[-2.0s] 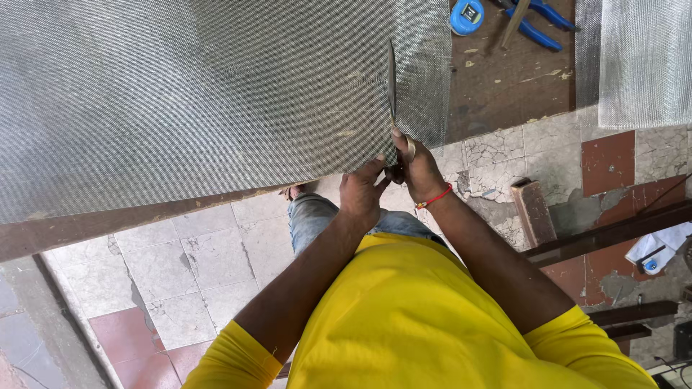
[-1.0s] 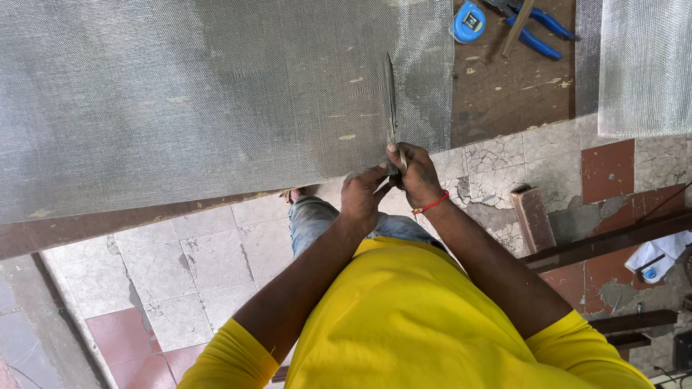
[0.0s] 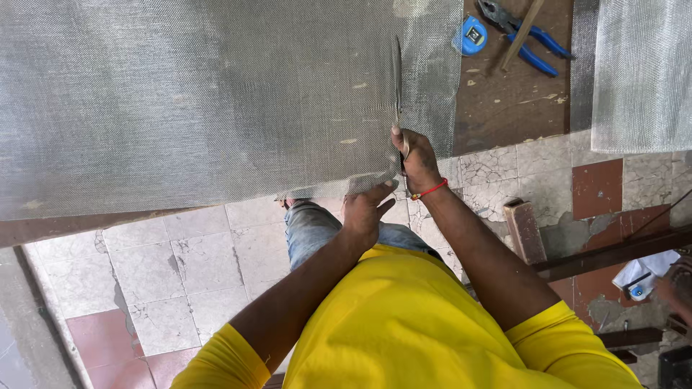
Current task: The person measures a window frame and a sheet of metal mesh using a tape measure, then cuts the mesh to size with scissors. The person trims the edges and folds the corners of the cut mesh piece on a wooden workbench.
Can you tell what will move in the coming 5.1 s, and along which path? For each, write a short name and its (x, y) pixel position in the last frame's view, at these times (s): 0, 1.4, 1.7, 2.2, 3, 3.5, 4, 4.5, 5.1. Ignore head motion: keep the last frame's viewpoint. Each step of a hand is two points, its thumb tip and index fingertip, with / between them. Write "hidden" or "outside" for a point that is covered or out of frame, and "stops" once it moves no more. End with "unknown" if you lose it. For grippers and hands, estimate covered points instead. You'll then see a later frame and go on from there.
brass-handled scissors: (398, 111) (392, 83) (392, 83) (396, 59) (397, 38) (400, 23) (459, 51) (556, 55) (573, 56)
large metal mesh sheet: (197, 103) (175, 94) (173, 90) (171, 93) (160, 93) (154, 97) (152, 90) (183, 69) (183, 69)
narrow metal mesh strip: (430, 78) (430, 78) (430, 78) (430, 78) (430, 78) (430, 78) (430, 78) (430, 78) (541, 25)
left hand: (385, 185)/(390, 183) (387, 190)/(384, 186) (388, 191)/(390, 188) (391, 197)/(392, 195) (394, 200)/(390, 197) (395, 203)/(392, 198) (363, 165)/(376, 172) (387, 188)/(392, 181) (388, 202)/(396, 195)
right hand: (396, 126)/(402, 152) (392, 104)/(397, 128) (391, 104)/(397, 126) (392, 80)/(399, 107) (395, 63)/(404, 89) (395, 45)/(402, 73) (441, 87)/(444, 97) (493, 100)/(507, 97) (535, 62)/(529, 56)

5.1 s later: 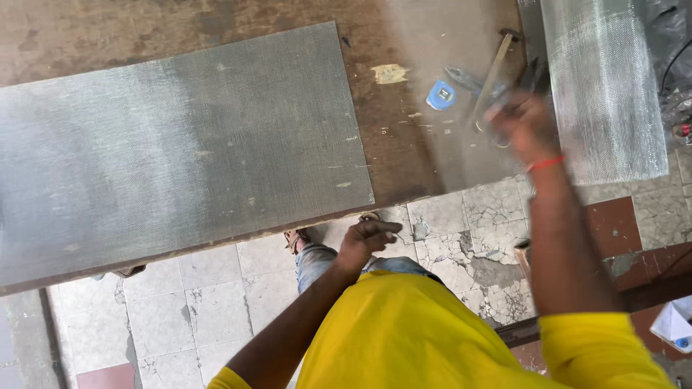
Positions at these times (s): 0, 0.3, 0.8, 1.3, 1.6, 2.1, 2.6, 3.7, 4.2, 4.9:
brass-handled scissors: (523, 89) (523, 89) (512, 97) (434, 187) (367, 225) (356, 209) (356, 207) (379, 213) (389, 253) (332, 249)
large metal mesh sheet: (178, 151) (178, 151) (183, 136) (204, 112) (198, 115) (192, 112) (189, 111) (186, 126) (184, 53) (217, 62)
narrow metal mesh strip: (463, 86) (607, 87) hidden hidden hidden hidden hidden hidden hidden hidden
left hand: (387, 238)/(395, 231) (358, 233)/(359, 222) (313, 214)/(313, 169) (317, 197)/(319, 164) (323, 197)/(325, 165) (318, 203)/(322, 171) (318, 203)/(322, 172) (279, 177)/(254, 131) (243, 170)/(263, 102) (266, 217)/(275, 155)
right hand: (510, 99)/(505, 94) (570, 44)/(562, 48) (483, 118)/(503, 117) (420, 223)/(417, 222) (359, 246)/(350, 253) (347, 223)/(335, 238) (346, 222)/(335, 236) (373, 218)/(361, 228) (370, 258)/(361, 264) (334, 265)/(315, 270)

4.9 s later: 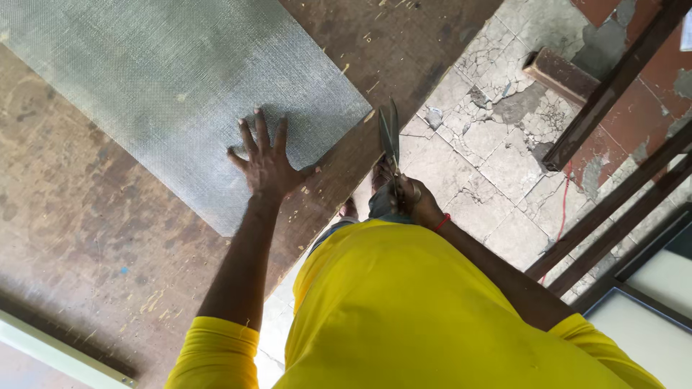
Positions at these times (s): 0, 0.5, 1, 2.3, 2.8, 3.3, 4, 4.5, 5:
brass-handled scissors: (394, 160) (375, 145) (373, 139) (398, 110) (450, 201) (375, 124) (352, 83) (348, 71) (349, 66)
large metal mesh sheet: (173, 70) (177, 69) (176, 66) (174, 58) (210, 109) (105, 72) (143, 53) stops
left hand: (319, 177)/(285, 119) (320, 173)/(290, 121) (319, 175)/(290, 121) (313, 166)/(285, 126) (291, 192)/(239, 155) (188, 170)/(142, 121) (322, 105)/(325, 60) (325, 98)/(325, 60) (325, 104)/(326, 61)
right hand: (404, 173)/(391, 189) (375, 160)/(371, 179) (370, 156)/(372, 175) (401, 122)/(399, 138) (439, 208)/(430, 220) (374, 139)/(368, 154) (346, 93)/(345, 117) (341, 84)/(343, 106) (339, 76)/(340, 100)

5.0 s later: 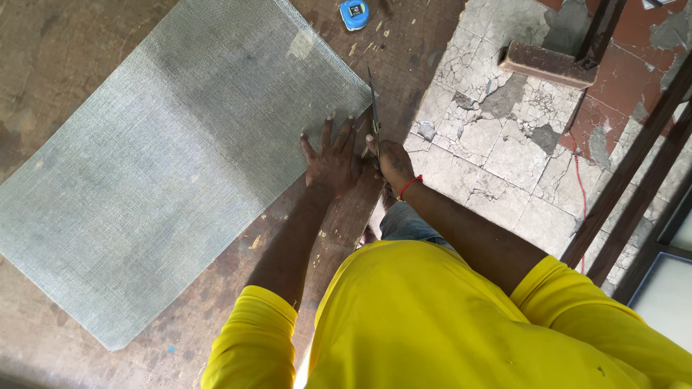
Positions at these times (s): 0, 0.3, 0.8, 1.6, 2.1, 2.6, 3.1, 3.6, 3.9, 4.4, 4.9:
brass-handled scissors: (375, 124) (375, 127) (386, 127) (406, 160) (389, 169) (379, 153) (373, 146) (372, 145) (375, 149) (392, 116) (372, 53)
large metal mesh sheet: (184, 164) (182, 164) (175, 172) (135, 104) (155, 120) (160, 123) (157, 127) (154, 127) (156, 128) (141, 132) (125, 144)
left hand: (363, 167)/(354, 127) (363, 168)/(353, 127) (353, 168)/(344, 131) (247, 202)/(204, 144) (368, 152)/(349, 95) (359, 154)/(350, 112) (363, 157)/(348, 114) (361, 155)/(348, 115) (362, 156)/(349, 116) (311, 192)/(291, 167) (255, 269)/(242, 274)
right hand: (369, 137)/(372, 157) (369, 139)/(373, 159) (387, 131)/(383, 144) (407, 176)/(402, 193) (392, 179)/(391, 203) (381, 168)/(388, 190) (375, 161)/(383, 185) (373, 164)/(386, 183) (373, 168)/(386, 186) (386, 134)/(396, 136) (336, 110)/(344, 101)

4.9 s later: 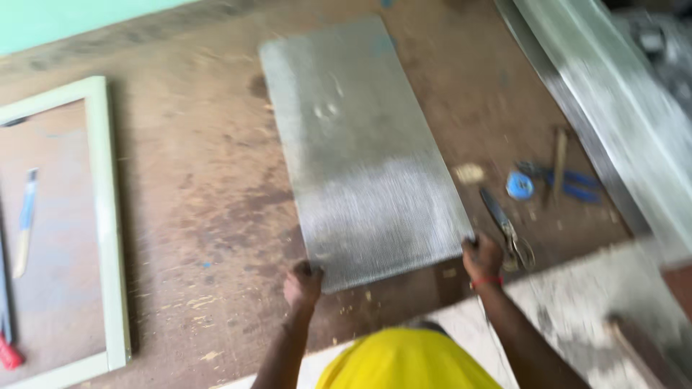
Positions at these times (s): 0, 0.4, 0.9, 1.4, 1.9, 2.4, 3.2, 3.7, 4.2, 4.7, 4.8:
large metal mesh sheet: (355, 151) (334, 151) (328, 231) (322, 236) (325, 236) (332, 236) (325, 237) (331, 237) (335, 235) (319, 240) (323, 241)
left hand: (321, 269)/(310, 264) (298, 295)/(293, 294) (277, 304)/(275, 298) (285, 305)/(284, 300) (286, 304)/(288, 299) (292, 309)/(287, 300) (292, 301)/(290, 295) (290, 303)/(291, 297) (290, 307)/(292, 298) stops
right hand: (461, 238)/(470, 239) (446, 247)/(458, 233) (297, 322)/(289, 301) (298, 304)/(296, 298) (306, 297)/(302, 295) (314, 297)/(311, 292) (307, 300)/(308, 293) (314, 290)/(311, 287) (328, 287)/(326, 286) (320, 295)/(318, 292) (323, 291)/(321, 289)

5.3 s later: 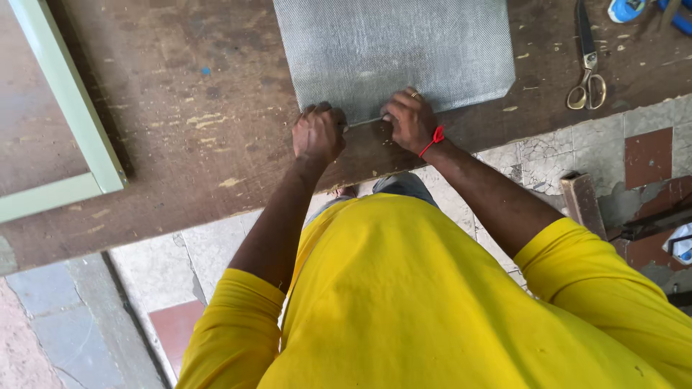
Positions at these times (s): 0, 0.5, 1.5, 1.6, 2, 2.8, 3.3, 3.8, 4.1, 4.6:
large metal mesh sheet: (395, 52) (389, 50) (367, 57) (370, 58) (370, 53) (365, 51) (366, 49) (365, 61) (386, 64) (385, 64)
left hand: (338, 134)/(343, 126) (338, 134)/(342, 127) (352, 130)/(353, 125) (353, 129)/(354, 125) (353, 131)/(353, 126) (356, 129)/(354, 127) (356, 132)/(353, 125) (343, 129)/(344, 125) (310, 132)/(309, 131) (304, 132)/(307, 132)
right hand: (390, 116)/(389, 115) (407, 116)/(406, 114) (405, 123)/(406, 120) (412, 122)/(411, 120) (426, 119)/(423, 115) (448, 115)/(447, 115) (464, 118)/(463, 115) (471, 119)/(470, 113) (481, 118)/(477, 110) (481, 118)/(475, 109)

